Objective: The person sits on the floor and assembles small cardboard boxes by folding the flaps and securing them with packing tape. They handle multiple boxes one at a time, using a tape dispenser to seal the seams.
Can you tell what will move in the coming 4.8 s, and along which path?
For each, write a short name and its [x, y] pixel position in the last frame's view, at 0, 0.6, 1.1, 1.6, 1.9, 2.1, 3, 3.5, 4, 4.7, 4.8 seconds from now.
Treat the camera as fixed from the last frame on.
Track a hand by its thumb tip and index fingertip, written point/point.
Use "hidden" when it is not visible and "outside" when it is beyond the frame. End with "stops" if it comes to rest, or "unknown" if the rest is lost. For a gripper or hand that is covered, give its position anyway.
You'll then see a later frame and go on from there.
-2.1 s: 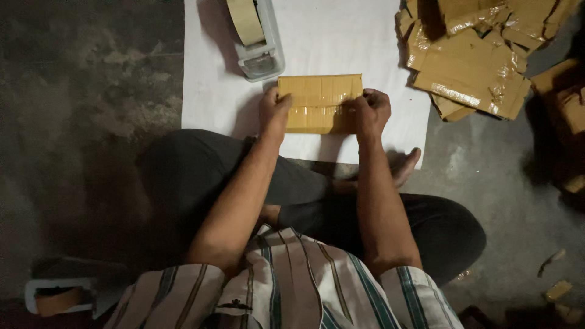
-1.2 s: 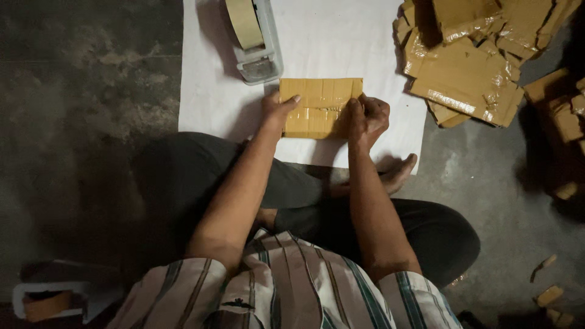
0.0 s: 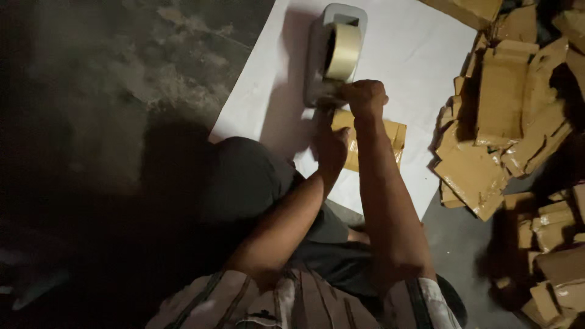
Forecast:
small brown cardboard box: [366, 143] [366, 140] [370, 140] [366, 147] [367, 148] [366, 148] [368, 147] [368, 149] [367, 150] [363, 158] [362, 157]
strip of clear packing tape: hidden hidden [338, 107] [334, 109] [337, 109] [335, 107] [363, 142] [364, 143] [374, 148] hidden hidden
left hand: [350, 128]/[329, 105] [344, 122]/[331, 102] [341, 125]/[339, 115] [344, 129]/[341, 124] [345, 130]/[340, 123] [346, 133]/[342, 125] [350, 135]/[340, 125] [350, 136]/[340, 125] [351, 137]/[341, 128] [358, 144]/[354, 140] [358, 145]/[353, 139]
right hand: [340, 86]/[346, 93] [343, 96]/[358, 98] [344, 111]/[353, 107] [337, 109]/[343, 110] [338, 114]/[347, 116] [340, 112]/[348, 116] [380, 149]/[380, 148] [370, 147]/[385, 158] [346, 165]/[373, 142] [373, 149]/[411, 147] [370, 148]/[406, 146]

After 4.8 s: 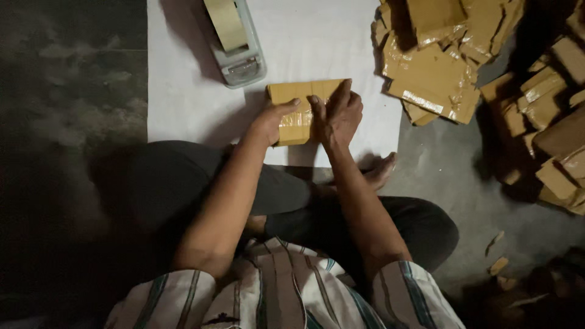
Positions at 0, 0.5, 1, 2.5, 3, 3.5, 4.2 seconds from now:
small brown cardboard box: [309, 112] [311, 112] [305, 103] [337, 107] [335, 116] [334, 121] [332, 131]
left hand: [299, 102]/[298, 98] [301, 101]/[302, 95] [288, 83]/[282, 84] [369, 115]/[334, 65] [358, 108]/[324, 76] [348, 142]/[322, 78] [333, 166]/[355, 91]
right hand: [309, 99]/[345, 82] [320, 94]/[356, 79] [336, 97]/[352, 103] [329, 151]/[333, 146] [328, 151]/[346, 149] [354, 147]/[372, 135] [352, 145]/[369, 123]

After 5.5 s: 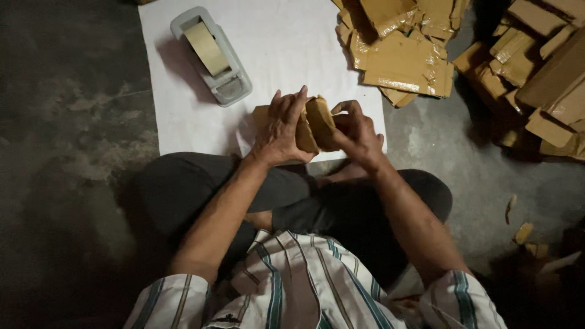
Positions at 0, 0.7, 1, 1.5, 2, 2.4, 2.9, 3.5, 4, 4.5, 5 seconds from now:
small brown cardboard box: [300, 125] [298, 124] [292, 122] [297, 112] [298, 116] [294, 113] [293, 111] [291, 116] [296, 116] [293, 122] [297, 131]
left hand: [315, 154]/[304, 88] [315, 150]/[300, 86] [310, 154]/[307, 91] [315, 137]/[291, 85] [314, 130]/[288, 88] [315, 124]/[291, 87] [317, 143]/[296, 89] [309, 124]/[287, 96] [306, 117]/[291, 79] [310, 143]/[281, 74] [299, 101]/[286, 79]
right hand: [330, 131]/[337, 111] [329, 115]/[323, 106] [321, 119]/[321, 101] [339, 139]/[332, 134] [316, 127]/[312, 128] [307, 131]/[324, 112] [315, 143]/[327, 131] [297, 147]/[296, 123] [305, 140]/[301, 123] [309, 126]/[305, 96] [321, 88]/[321, 73]

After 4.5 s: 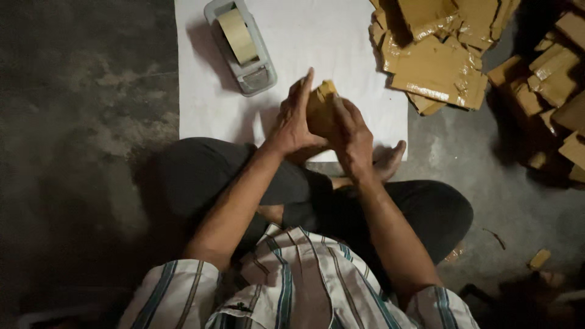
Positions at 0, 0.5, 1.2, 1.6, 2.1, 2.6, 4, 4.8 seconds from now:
small brown cardboard box: [316, 119] [319, 128] [312, 114] [312, 118] [309, 121] [316, 126] [316, 97] [316, 95]
left hand: [331, 141]/[310, 69] [325, 98]/[313, 75] [289, 83]/[280, 68] [279, 80]/[285, 76] [299, 89]/[294, 79] [303, 100]/[293, 85] [313, 108]/[298, 85] [305, 139]/[310, 92]
right hand: [332, 124]/[332, 93] [349, 86]/[349, 71] [314, 125]/[349, 82] [308, 123]/[348, 86] [313, 126]/[342, 90] [314, 130]/[349, 88] [322, 121]/[335, 93] [322, 126]/[342, 100]

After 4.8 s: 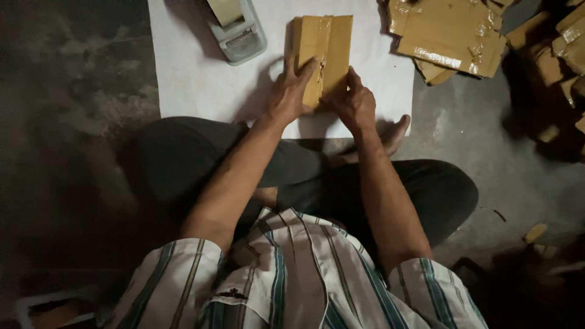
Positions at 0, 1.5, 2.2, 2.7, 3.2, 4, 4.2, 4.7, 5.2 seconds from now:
small brown cardboard box: [322, 63] [307, 72] [307, 78] [305, 77] [316, 64] [317, 59] stops
left hand: [308, 113]/[315, 59] [317, 115]/[316, 33] [314, 126]/[324, 46] [325, 109]/[338, 47] [328, 100]/[321, 35] [341, 88]/[310, 28] [340, 90]/[309, 28] [330, 77]/[306, 31] [326, 75]/[310, 29]
right hand: [327, 99]/[350, 69] [345, 81]/[350, 72] [345, 85]/[347, 71] [333, 83]/[349, 53] [346, 71]/[368, 41] [344, 74]/[336, 54] [328, 86]/[337, 51] [323, 81]/[344, 50] [333, 81]/[338, 58]

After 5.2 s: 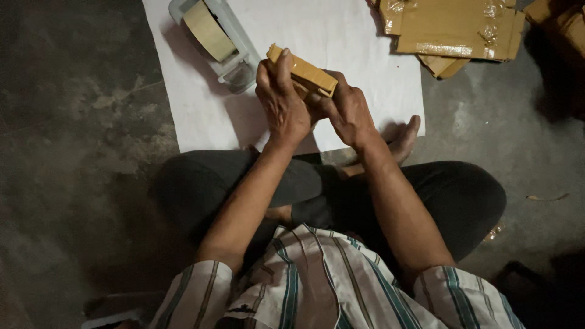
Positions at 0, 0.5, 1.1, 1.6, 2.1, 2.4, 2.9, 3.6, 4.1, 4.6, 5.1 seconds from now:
small brown cardboard box: [299, 78] [302, 97] [309, 121] [315, 83] [314, 70] [326, 85] [322, 99] [321, 103] stops
left hand: [316, 89]/[286, 54] [318, 78]/[264, 46] [307, 89]/[280, 94] [273, 66]/[273, 73] [269, 61]/[272, 57] [290, 74]/[277, 80] [298, 104]/[295, 78] [295, 118]/[304, 61] [295, 122]/[300, 64] [309, 127]/[296, 72] [306, 134]/[297, 74]
right hand: [319, 96]/[322, 72] [316, 104]/[329, 71] [331, 130]/[332, 106] [382, 60]/[365, 66] [366, 65]/[369, 67] [357, 71]/[371, 75] [347, 82]/[357, 78] [345, 87]/[349, 76] [343, 85]/[356, 73] [339, 87]/[353, 73] [339, 88]/[353, 72]

